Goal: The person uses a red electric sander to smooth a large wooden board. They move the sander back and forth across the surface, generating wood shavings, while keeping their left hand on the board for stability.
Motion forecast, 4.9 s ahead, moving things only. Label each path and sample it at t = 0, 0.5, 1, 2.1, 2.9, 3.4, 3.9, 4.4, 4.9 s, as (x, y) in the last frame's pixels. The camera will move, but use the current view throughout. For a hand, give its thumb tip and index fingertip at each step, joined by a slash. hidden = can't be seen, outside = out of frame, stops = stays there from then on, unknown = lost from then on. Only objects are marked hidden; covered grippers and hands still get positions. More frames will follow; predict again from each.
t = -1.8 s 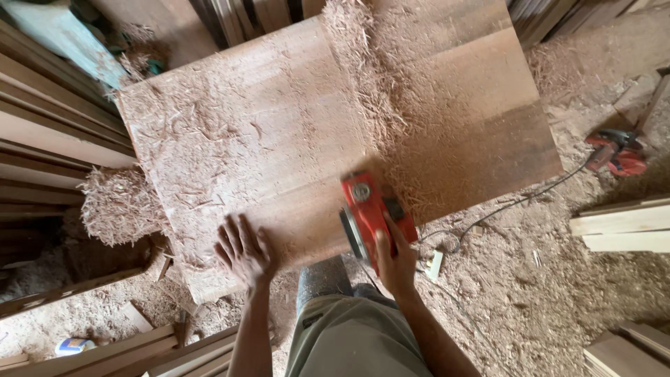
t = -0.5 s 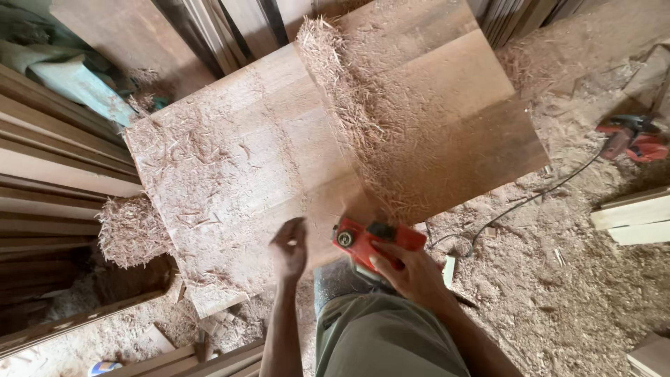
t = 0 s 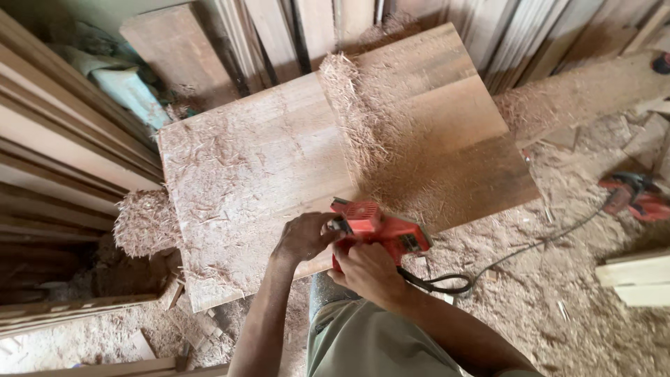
red electric planer (sander): (375, 235) (368, 237) (369, 247) (380, 225) (361, 183) (324, 79) (370, 205) (358, 176) (338, 124)
left hand: (344, 232)/(344, 218) (345, 255)/(337, 246) (348, 270)/(343, 266) (277, 217)/(265, 206) (286, 217)/(266, 204) stops
right hand: (330, 272)/(344, 251) (336, 283)/(348, 275) (354, 289)/(346, 265) (351, 258)/(354, 233) (368, 176)/(369, 173) (328, 61)/(327, 59) (379, 215)/(380, 202) (364, 176)/(369, 169) (343, 112)/(346, 110)

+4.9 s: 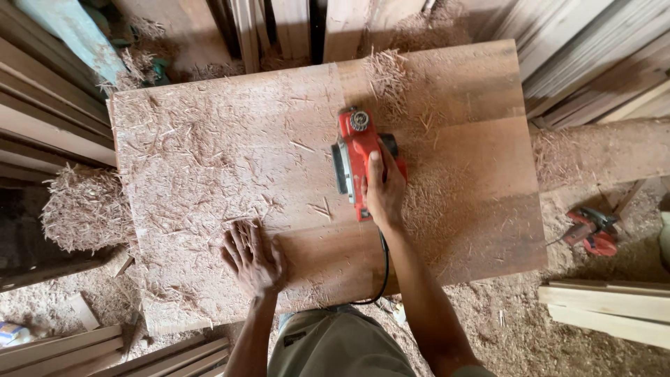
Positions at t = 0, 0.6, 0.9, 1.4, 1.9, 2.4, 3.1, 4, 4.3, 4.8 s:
red electric planer (sander): (362, 160) (353, 100) (377, 250) (381, 280) (370, 171) (347, 89) (405, 309) (386, 305) (383, 298) (376, 290)
left hand: (274, 240)/(251, 220) (276, 244)/(251, 225) (272, 243)/(246, 223) (263, 259)/(244, 236) (260, 267)/(240, 246) (257, 267)/(239, 245) (324, 277)/(326, 276) (351, 329)/(350, 303) (351, 325)/(360, 305) (316, 312)/(322, 283)
right hand: (375, 153)/(373, 139) (358, 90)/(362, 67) (388, 270)/(394, 242) (392, 300)/(395, 276) (379, 165)/(387, 148) (355, 73)/(357, 51) (398, 329)/(404, 300) (365, 342)/(353, 313) (361, 338)/(352, 310) (358, 335)/(341, 306)

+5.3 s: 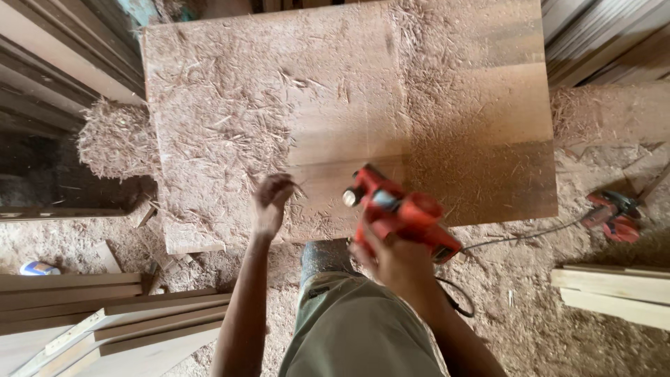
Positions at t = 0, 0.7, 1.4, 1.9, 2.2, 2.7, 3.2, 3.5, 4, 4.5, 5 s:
red electric planer (sander): (400, 218) (381, 186) (362, 11) (377, 176) (385, 244) (370, 120) (357, 8) (361, 37) (383, 247) (370, 96) (357, 42)
left hand: (287, 189)/(290, 182) (271, 186)/(250, 168) (277, 190)/(253, 172) (275, 189)/(250, 169) (270, 188)/(248, 167) (269, 188)/(247, 169) (271, 184)/(249, 168) (269, 188)/(248, 169) stops
right hand: (363, 245)/(366, 218) (387, 190)/(395, 176) outside (388, 189)/(390, 169) (394, 265)/(401, 245) (375, 120)/(388, 111) outside (369, 27)/(377, 7) (394, 270)/(398, 249) (380, 86)/(377, 74) (368, 34)/(361, 20)

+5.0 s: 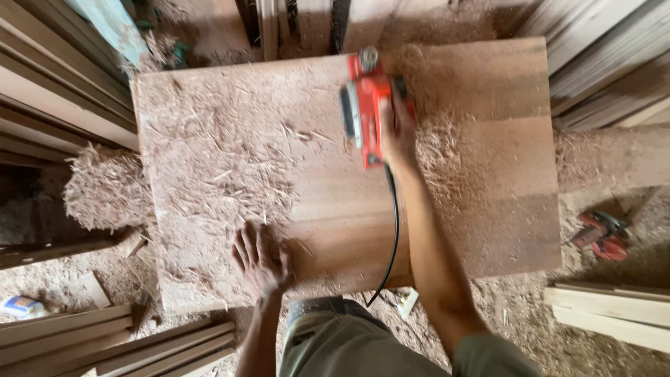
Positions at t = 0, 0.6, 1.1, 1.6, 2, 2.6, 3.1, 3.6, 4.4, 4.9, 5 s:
red electric planer (sander): (372, 108) (374, 240) (360, 51) (370, 198) (370, 278) (357, 62) (375, 245) (447, 300) (418, 285) stops
left hand: (283, 246)/(257, 224) (284, 246)/(258, 225) (286, 240)/(258, 217) (283, 243)/(256, 219) (286, 244)/(260, 221) (289, 242)/(260, 218) (285, 240)/(259, 217) (378, 274)/(377, 268) (382, 294)/(371, 274) (388, 301)/(380, 294) (383, 294)/(378, 287)
right hand: (385, 103)/(376, 85) (384, 260)/(387, 236) (376, 33)/(371, 20) (382, 208)/(371, 181) (378, 299)/(381, 273) (369, 35)/(368, 24) (389, 261)/(385, 233) (420, 314)/(424, 285) (367, 329)/(382, 293) (382, 318)/(382, 297) (382, 318)/(383, 292)

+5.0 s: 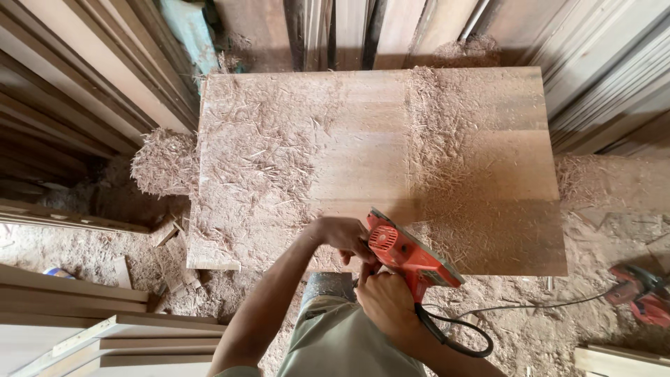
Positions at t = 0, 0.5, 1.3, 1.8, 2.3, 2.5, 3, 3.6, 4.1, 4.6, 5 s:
red electric planer (sander): (406, 257) (407, 258) (424, 235) (426, 121) (423, 93) (424, 164) (430, 269) (432, 167) (429, 89) (433, 148) (432, 281)
left hand: (374, 258)/(371, 258) (369, 250)/(371, 251) (323, 197)/(306, 177) (329, 200)/(312, 180) stops
right hand: (370, 286)/(374, 261) (357, 287)/(372, 262) (441, 238)/(437, 231) (444, 101)/(429, 109) (435, 84)/(439, 75) (438, 170)/(436, 158) (446, 288)/(442, 274) (447, 163)/(443, 157) (447, 67)/(436, 71) (445, 149)/(434, 139) (445, 300)/(444, 285)

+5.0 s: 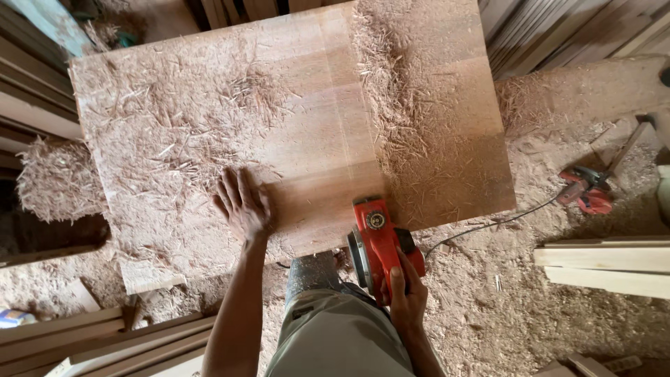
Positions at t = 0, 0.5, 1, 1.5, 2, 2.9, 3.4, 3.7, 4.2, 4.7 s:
red electric planer (sander): (381, 249) (354, 144) (329, 55) (321, 37) (383, 254) (354, 237) (346, 231) (352, 233) (365, 230) (392, 247)
left hand: (260, 185)/(235, 167) (254, 193)/(233, 174) (255, 194)/(234, 174) (252, 196)/(232, 176) (262, 195)/(264, 193) (331, 268)/(333, 259) (323, 257)/(323, 254) (267, 236)/(276, 226) (263, 221)/(270, 216) (249, 196)/(227, 184)
right hand: (395, 267)/(394, 248) (364, 142)/(365, 132) (339, 32)/(328, 36) (326, 24)/(333, 1) (393, 261)/(393, 241) (338, 277)/(331, 256) (343, 281)/(341, 270) (338, 276)/(326, 257) (330, 276)/(323, 244) (412, 257)/(406, 239)

